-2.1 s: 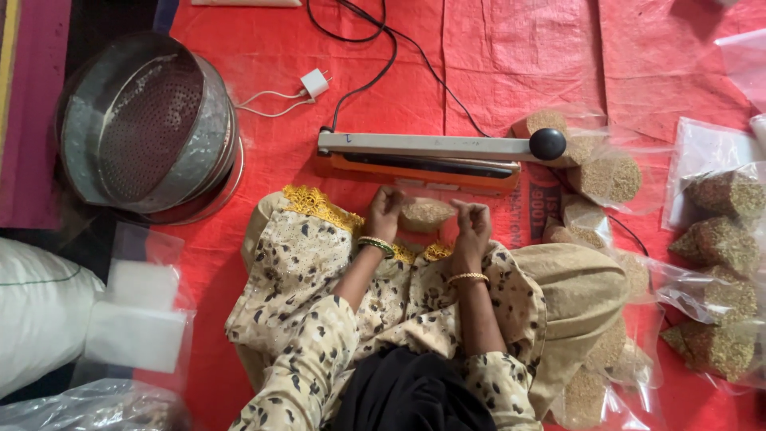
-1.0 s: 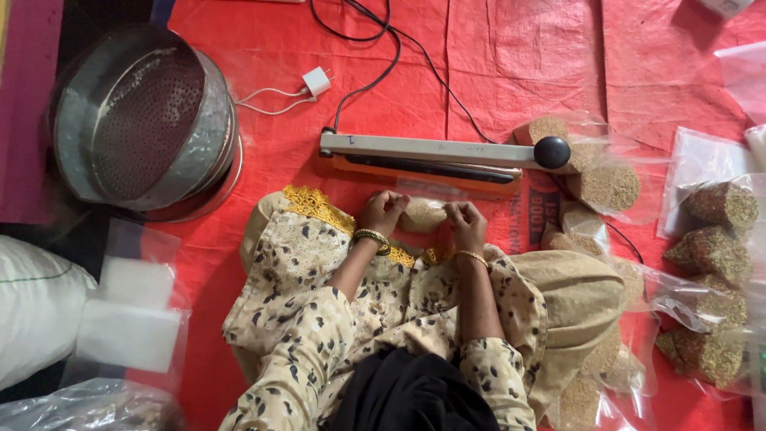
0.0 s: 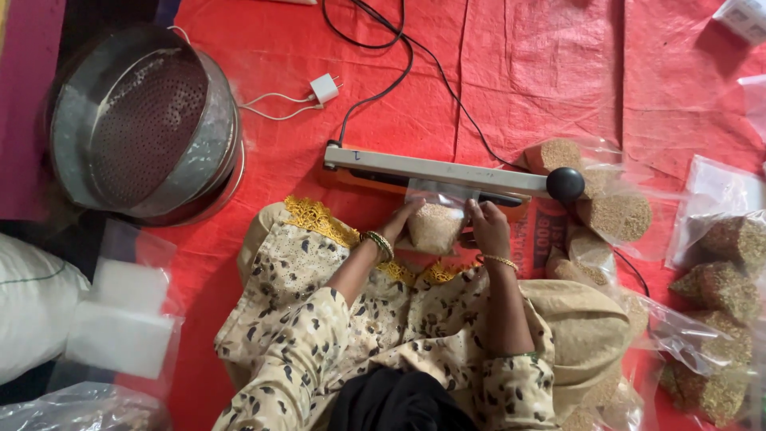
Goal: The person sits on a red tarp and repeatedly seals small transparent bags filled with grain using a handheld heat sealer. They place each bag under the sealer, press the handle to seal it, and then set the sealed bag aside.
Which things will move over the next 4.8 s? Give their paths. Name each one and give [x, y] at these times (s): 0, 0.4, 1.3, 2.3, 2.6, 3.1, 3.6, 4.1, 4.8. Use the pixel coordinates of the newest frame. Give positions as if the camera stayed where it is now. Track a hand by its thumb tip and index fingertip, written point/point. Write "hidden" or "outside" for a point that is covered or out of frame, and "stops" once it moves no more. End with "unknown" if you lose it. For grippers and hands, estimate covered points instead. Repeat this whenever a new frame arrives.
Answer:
small clear bag of grain: [434, 223] [437, 224] [440, 223] [433, 221] [434, 217] [417, 227] [438, 218] [430, 234] hidden
left hand: [420, 201]/[416, 204] [422, 199]/[424, 198] [425, 207]/[430, 219] [409, 218]/[434, 236] [406, 213]/[438, 239] [401, 211]/[430, 222] [402, 212]/[434, 230] [378, 206]/[407, 221] [404, 219]/[407, 222]
right hand: [473, 204]/[468, 214] [541, 189]/[549, 174] [519, 168]/[517, 163] [546, 172]/[552, 165] [471, 182]/[493, 171] [403, 209]/[416, 175] [472, 210]/[488, 207] [446, 245]/[443, 233] [631, 172]/[659, 155]

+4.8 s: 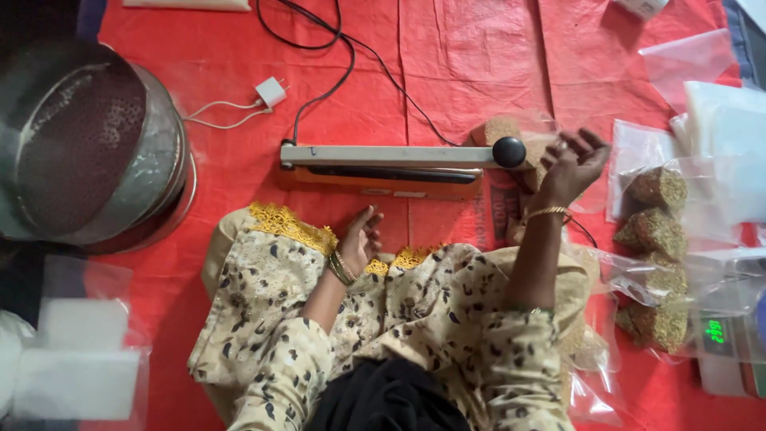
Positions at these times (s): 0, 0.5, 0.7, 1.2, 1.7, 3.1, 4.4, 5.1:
small clear bag of grain: [498, 131] [499, 134] [549, 143] [441, 221] [391, 210] [395, 216] [397, 218] [402, 211]
left hand: [370, 211]/[373, 216] [372, 215]/[373, 216] [371, 216]/[372, 217] [362, 217]/[366, 207] [374, 208]/[379, 188] [378, 203]/[372, 209] [377, 200]/[381, 205] [393, 203]/[396, 210]
right hand: [565, 145]/[585, 128] [517, 125]/[512, 131] [585, 126]/[578, 140] [473, 216]/[481, 211] [424, 226]/[441, 195] [424, 206]/[418, 213] [485, 149]/[487, 145] [477, 147]/[478, 147]

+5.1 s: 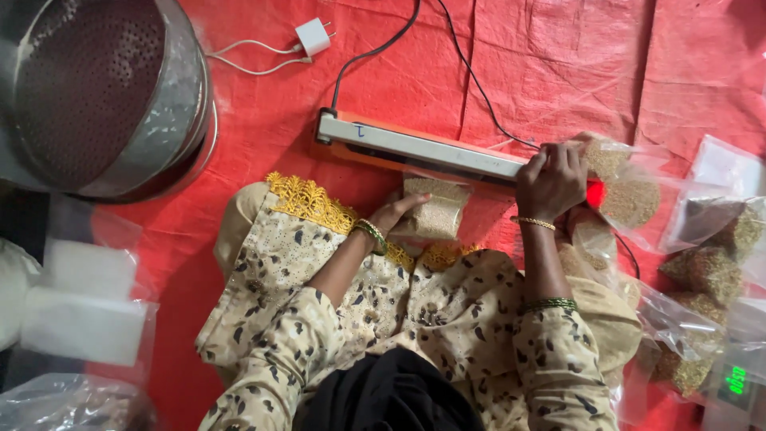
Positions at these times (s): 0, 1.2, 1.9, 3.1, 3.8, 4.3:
heat sealer with grey lever: [436, 153] [457, 188] stops
small clear bag of grain: [433, 210] [419, 278] hidden hidden hidden hidden
small clear bag of grain: hidden outside hidden [607, 394] [667, 408] [415, 238]
left hand: [425, 201]/[425, 201] [418, 306]/[404, 243] [578, 161]/[610, 141] [414, 259]/[421, 234] [434, 282]/[437, 256] [392, 256]/[386, 219]
right hand: [540, 156]/[541, 155] [452, 256]/[458, 252] outside [631, 429]/[639, 430] outside [464, 247]/[467, 231]

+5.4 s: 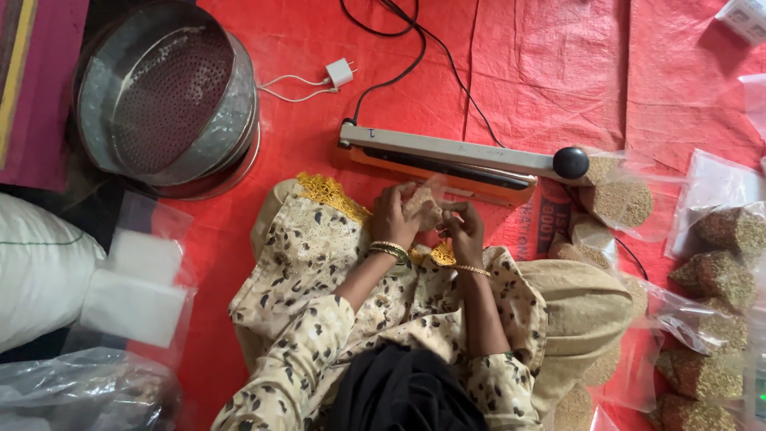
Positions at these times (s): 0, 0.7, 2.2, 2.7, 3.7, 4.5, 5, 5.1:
left hand: [431, 206]/[408, 182] [412, 226]/[413, 190] [421, 195]/[411, 181] [418, 210]/[414, 177] [422, 219]/[420, 215] [403, 189]/[405, 194] [420, 193]/[427, 191] [422, 194]/[427, 197]
right hand: [445, 210]/[443, 208] [443, 219]/[441, 209] [447, 220]/[448, 221] [448, 219]/[451, 220] [445, 216]/[444, 214] [460, 210]/[460, 211] [463, 197]/[459, 209] [465, 193]/[462, 208]

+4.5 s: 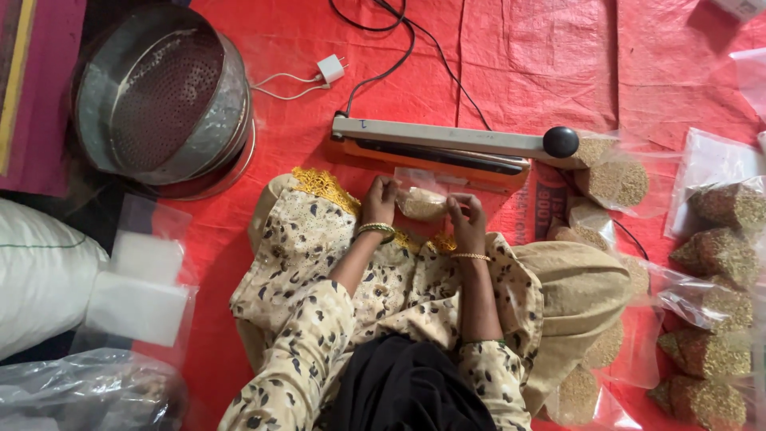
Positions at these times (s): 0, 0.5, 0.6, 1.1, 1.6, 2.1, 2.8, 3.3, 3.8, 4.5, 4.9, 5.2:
heat sealer with grey lever: [443, 145] [443, 145] [443, 145] [443, 145] [431, 159] stops
small clear bag of grain: [423, 201] [422, 209] [424, 209] [429, 209] [432, 208] [436, 208] [436, 207] [431, 219] [437, 265] hidden hidden hidden
small clear bag of grain: [591, 150] [591, 150] [591, 150] [591, 150] [591, 150] [591, 150] [591, 150] [591, 150] [591, 150] [591, 150] [581, 166] [588, 190]
left hand: [396, 184]/[398, 188] [412, 186]/[419, 185] [415, 188]/[419, 192] [411, 178]/[417, 195] [413, 178]/[419, 199] [424, 179]/[419, 185] [440, 210]/[413, 211] [432, 256]/[420, 209] [427, 299]/[425, 234] [512, 162]/[517, 140] [390, 237]/[393, 225] [406, 239]/[409, 230]
right hand: [452, 202]/[452, 202] [454, 189]/[451, 201] [456, 184]/[454, 199] [513, 178]/[517, 179] [516, 153]/[523, 149] [519, 154]/[522, 143] [514, 153]/[519, 154] [491, 229]/[504, 215] [475, 239]/[475, 236] [591, 183]/[626, 172] [599, 170]/[601, 173] [639, 186]/[634, 179]

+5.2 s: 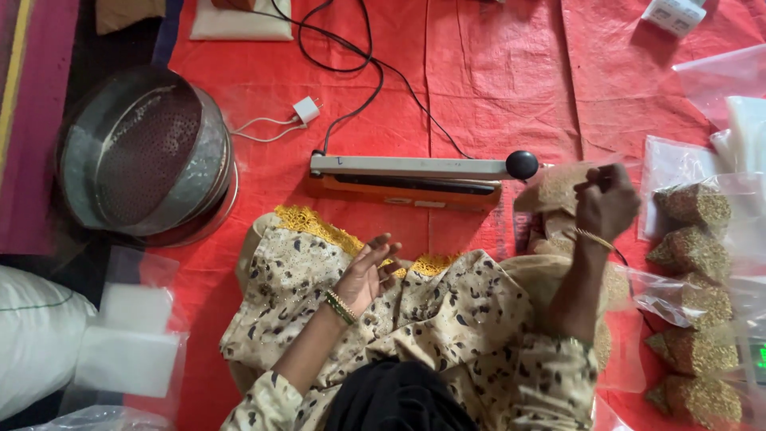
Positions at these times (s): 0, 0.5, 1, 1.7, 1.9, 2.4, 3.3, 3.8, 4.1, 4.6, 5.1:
small clear bag of grain: [555, 189] [445, 230] [408, 225] [404, 228] [405, 224] [403, 227] [414, 229] [422, 229] [428, 230] stops
left hand: [386, 249]/[389, 241] [399, 261]/[395, 248] [387, 229]/[386, 204] [386, 221]/[387, 218] [386, 216]/[385, 209] [374, 201]/[370, 209] [402, 210]/[413, 210] [403, 197]/[399, 199] [404, 197]/[401, 212] [404, 202]/[404, 203] [414, 205]/[415, 211]
right hand: [596, 181]/[591, 175] [482, 232]/[476, 231] [434, 233]/[441, 211] [405, 217]/[401, 207] [420, 210]/[414, 207] [437, 214]/[433, 214] [441, 199]/[436, 208] [450, 192]/[448, 208] [528, 186]/[539, 181] [491, 165]/[495, 166] [486, 159]/[489, 161]

